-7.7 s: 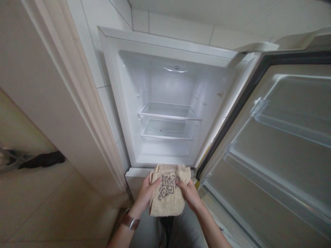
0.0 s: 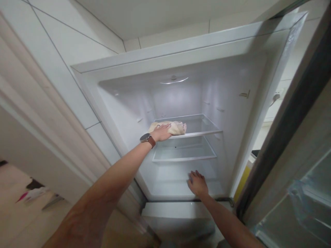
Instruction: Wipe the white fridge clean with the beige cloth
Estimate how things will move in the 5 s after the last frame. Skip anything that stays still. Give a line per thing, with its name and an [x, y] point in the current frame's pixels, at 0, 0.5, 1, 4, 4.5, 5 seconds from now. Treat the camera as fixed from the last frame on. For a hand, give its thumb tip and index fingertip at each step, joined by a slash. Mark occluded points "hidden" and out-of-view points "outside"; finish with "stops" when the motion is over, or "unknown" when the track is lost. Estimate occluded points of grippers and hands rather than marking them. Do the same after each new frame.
right hand: [190, 180]/[189, 175] [190, 180]/[188, 175] [190, 180]/[189, 174] [184, 201]/[178, 183] stops

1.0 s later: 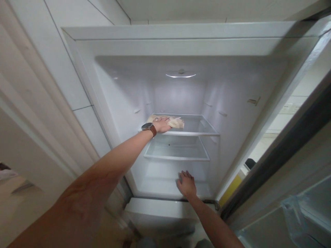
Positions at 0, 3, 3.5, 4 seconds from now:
right hand: [180, 180]/[179, 174] [172, 200]/[168, 181] stops

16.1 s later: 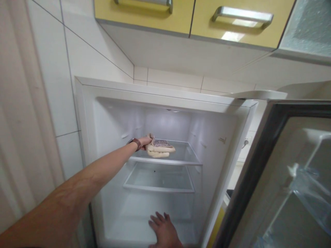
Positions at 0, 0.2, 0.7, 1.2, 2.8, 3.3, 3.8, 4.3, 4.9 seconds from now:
beige printed cloth: [160, 147] [160, 148] [159, 149] [159, 150] [158, 148] [160, 150] [160, 148] [157, 153] [155, 154]
left hand: [160, 138]/[156, 139] [155, 139]/[155, 131] [166, 135]/[163, 132] [170, 137]/[169, 141] [177, 148]/[172, 145] [165, 139]/[159, 137] [154, 144]/[152, 144] [147, 148]/[140, 139] [139, 222]/[140, 211]

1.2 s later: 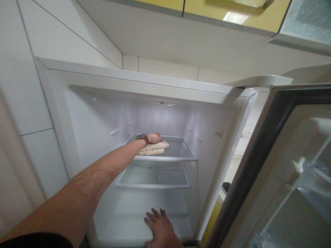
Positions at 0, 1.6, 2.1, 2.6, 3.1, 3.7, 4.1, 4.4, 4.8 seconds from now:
left hand: [165, 133]/[164, 136] [172, 144]/[167, 141] [160, 135]/[154, 133] [148, 140]/[146, 140] [140, 144]/[132, 135] [135, 220]/[136, 209] [133, 215]/[138, 203] stops

